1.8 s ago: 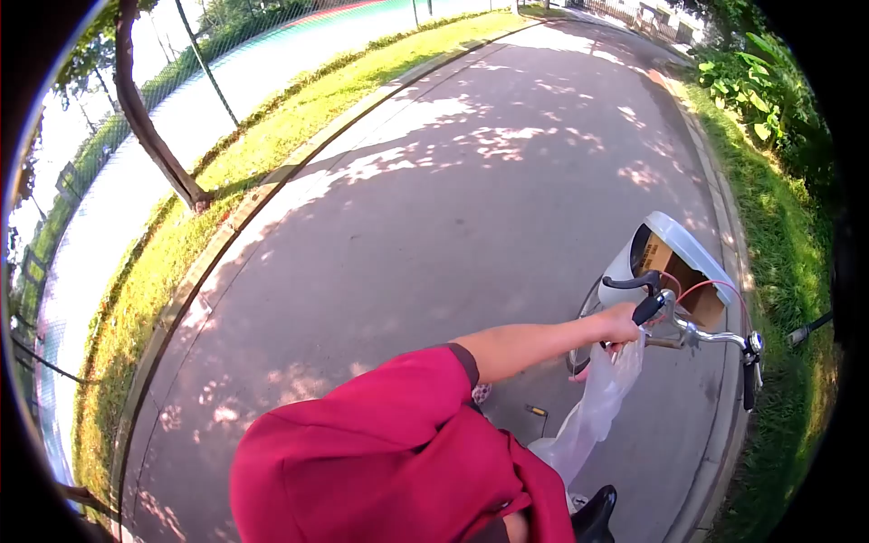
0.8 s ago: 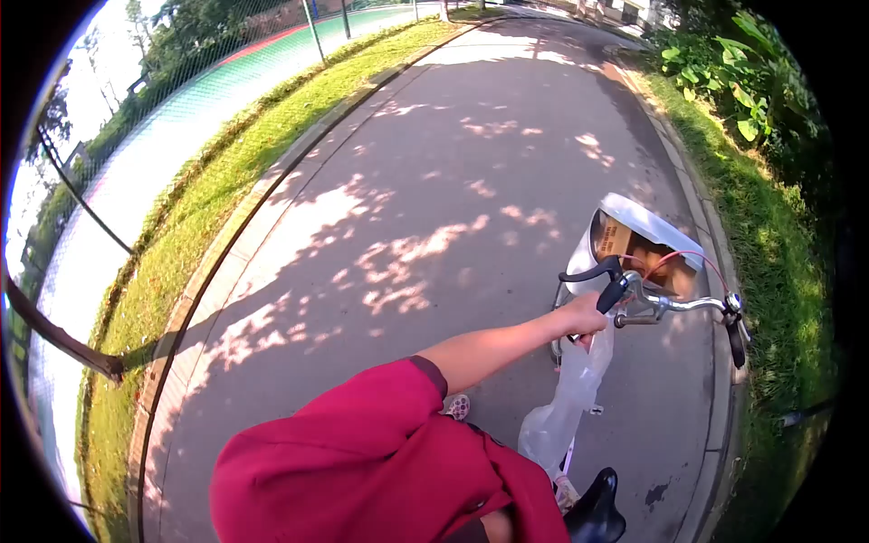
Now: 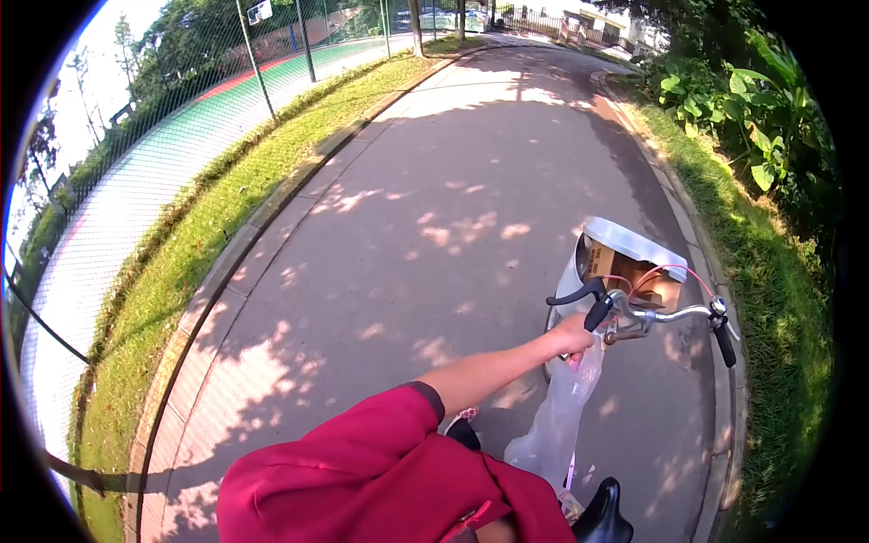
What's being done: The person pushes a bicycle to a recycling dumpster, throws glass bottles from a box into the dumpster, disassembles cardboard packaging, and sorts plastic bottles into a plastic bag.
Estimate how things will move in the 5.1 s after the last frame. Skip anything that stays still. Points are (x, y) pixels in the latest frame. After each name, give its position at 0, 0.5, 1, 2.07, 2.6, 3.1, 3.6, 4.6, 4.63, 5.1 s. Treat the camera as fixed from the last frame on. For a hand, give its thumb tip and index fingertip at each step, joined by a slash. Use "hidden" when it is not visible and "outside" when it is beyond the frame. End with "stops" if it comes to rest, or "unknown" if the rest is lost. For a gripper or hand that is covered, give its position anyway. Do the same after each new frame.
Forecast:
pink bicycle: hidden hidden (537, 113) (510, 65) (505, 57) (503, 51) (502, 46) (507, 41) stops
clear plastic bag: hidden hidden (533, 124) (505, 70) (499, 62) (499, 54) (500, 49) (504, 42) stops
blue printed cardboard box: hidden hidden hidden (571, 99) hidden hidden hidden (523, 48) stops

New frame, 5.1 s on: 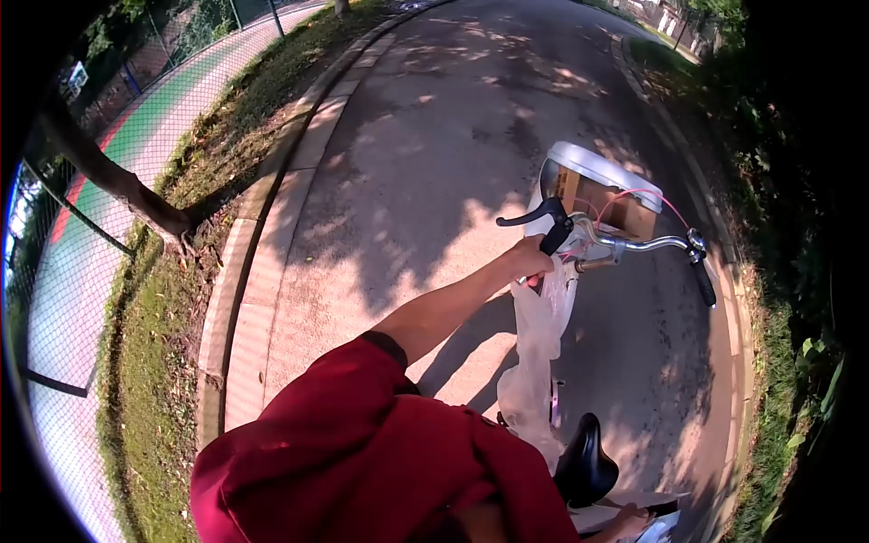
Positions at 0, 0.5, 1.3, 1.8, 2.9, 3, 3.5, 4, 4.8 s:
pink bicycle: (565, 312) (511, 110) (478, 27) (470, 7) outside outside outside outside outside
clear plastic bag: (532, 353) (497, 136) (470, 36) (466, 13) outside outside outside outside outside
blue printed cardboard box: (645, 520) (653, 288) (565, 78) (528, 41) (505, 6) (505, 5) outside outside outside
left hand: (550, 268)/(549, 256) (500, 101)/(501, 100) (470, 23)/(471, 25) (462, 5)/(462, 6) outside unknown
right hand: (638, 509)/(637, 512) (599, 211)/(605, 218) (556, 78)/(562, 83) (527, 40)/(531, 43) (503, 7)/(505, 7) unknown

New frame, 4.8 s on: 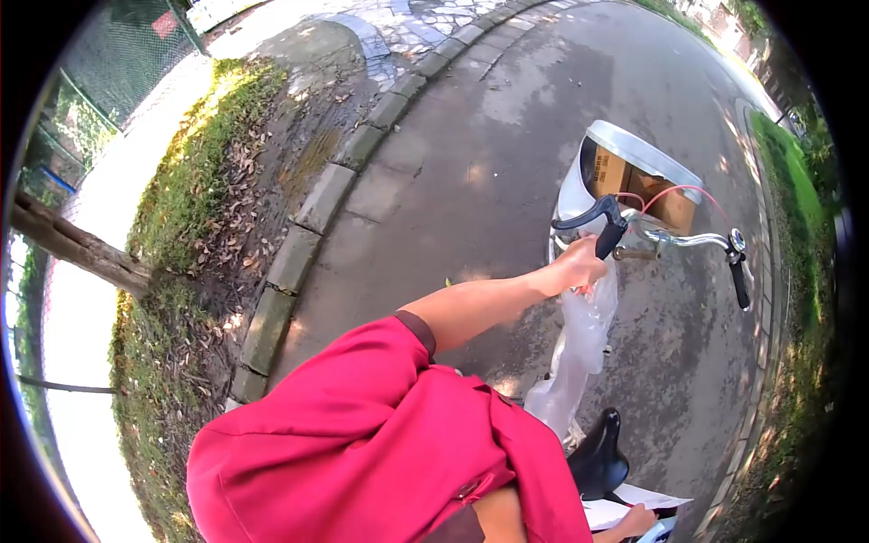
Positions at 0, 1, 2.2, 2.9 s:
pink bicycle: (595, 305) (525, 21) outside outside
clear plastic bag: (577, 346) (523, 31) outside outside
blue printed cardboard box: (638, 516) (648, 144) (540, 11) outside
left hand: (601, 271)/(603, 260) (523, 11)/(524, 12) outside outside
right hand: (644, 510)/(645, 515) (643, 131)/(649, 140) (541, 8)/(548, 11) outside

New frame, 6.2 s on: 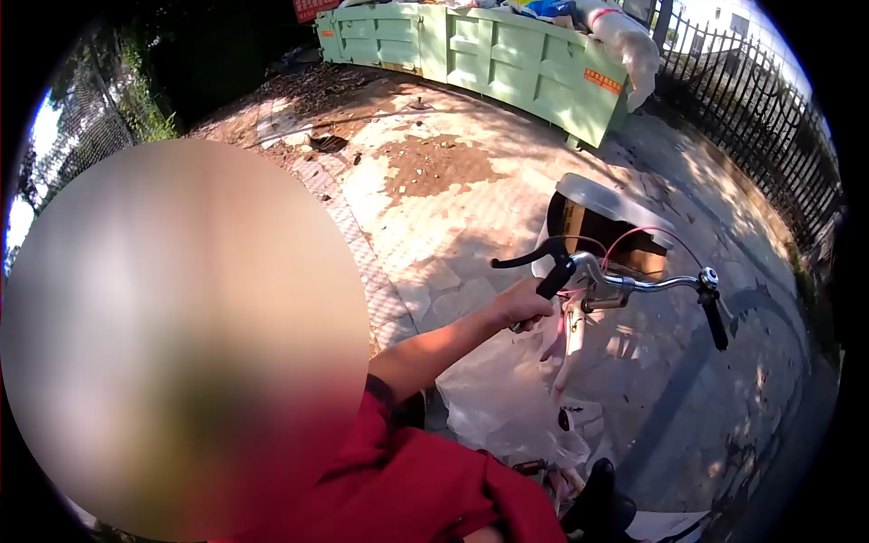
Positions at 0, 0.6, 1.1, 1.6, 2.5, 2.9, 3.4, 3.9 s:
pink bicycle: hidden (539, 163) (523, 100) (484, 70) (429, 39) (410, 34) (398, 29) (388, 27)
clear plastic bag: hidden (501, 174) (501, 112) (480, 78) (423, 46) (406, 38) (390, 32) (377, 30)
blue printed cardboard box: hidden (676, 373) (625, 189) (586, 135) (498, 61) (473, 47) (443, 34) (429, 30)

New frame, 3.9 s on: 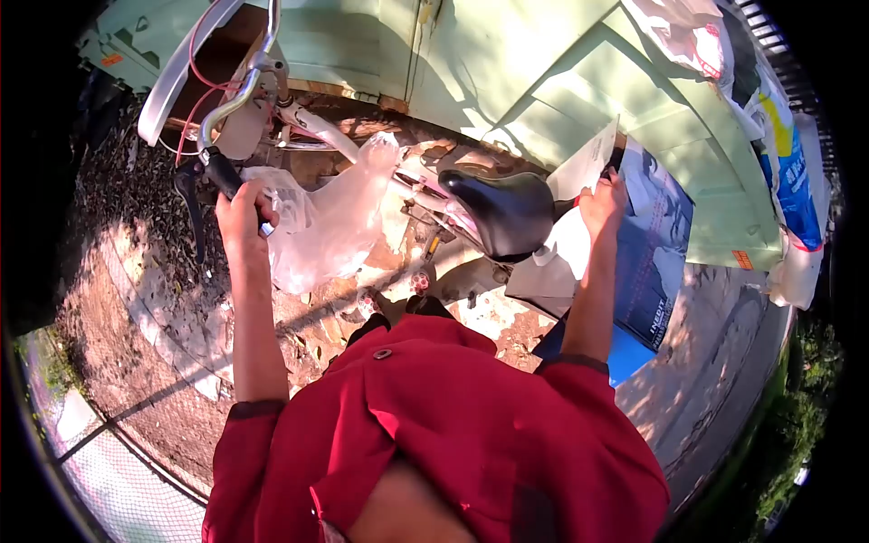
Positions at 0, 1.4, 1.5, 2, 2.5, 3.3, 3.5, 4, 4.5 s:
pink bicycle: (373, 163) (341, 137) (343, 141) (336, 131) (334, 126) (357, 146) (360, 149) (360, 142) (360, 133)
clear plastic bag: (326, 224) (257, 188) (262, 189) (267, 187) (263, 182) (263, 193) (266, 197) (269, 199) (277, 191)
blue printed cardboard box: (618, 251) (550, 180) (559, 182) (574, 187) (536, 100) (606, 248) (604, 244) (614, 223) (601, 207)
left hand: (259, 181)/(253, 191) (192, 162)/(186, 180) (195, 164)/(189, 181) (194, 170)/(188, 190) (190, 166)/(182, 187) stops
right hand: (590, 189)/(595, 186) (546, 210)/(545, 203) (544, 206)/(544, 198) (542, 212)/(555, 203) (653, 215)/(642, 193) (753, 340)/(759, 314) (747, 342)/(751, 321) (714, 297)/(732, 282) (579, 272)/(617, 271)

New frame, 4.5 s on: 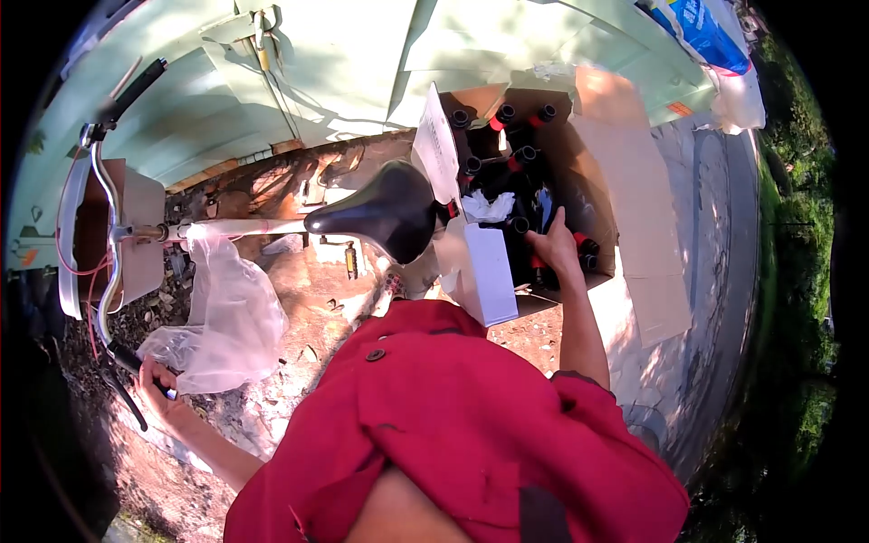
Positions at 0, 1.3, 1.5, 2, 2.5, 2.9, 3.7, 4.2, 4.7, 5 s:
pink bicycle: (258, 227) (236, 244) (255, 235) (256, 238) (249, 244) (252, 253) (257, 231) stops
dark glass bottle: (509, 168) (509, 168) (509, 168) (518, 163) (607, 84) hidden hidden hidden hidden hidden
dark glass bottle: (492, 129) (492, 129) (492, 129) (492, 129) (492, 129) (492, 129) (496, 123) (504, 115) (536, 87) (554, 45)

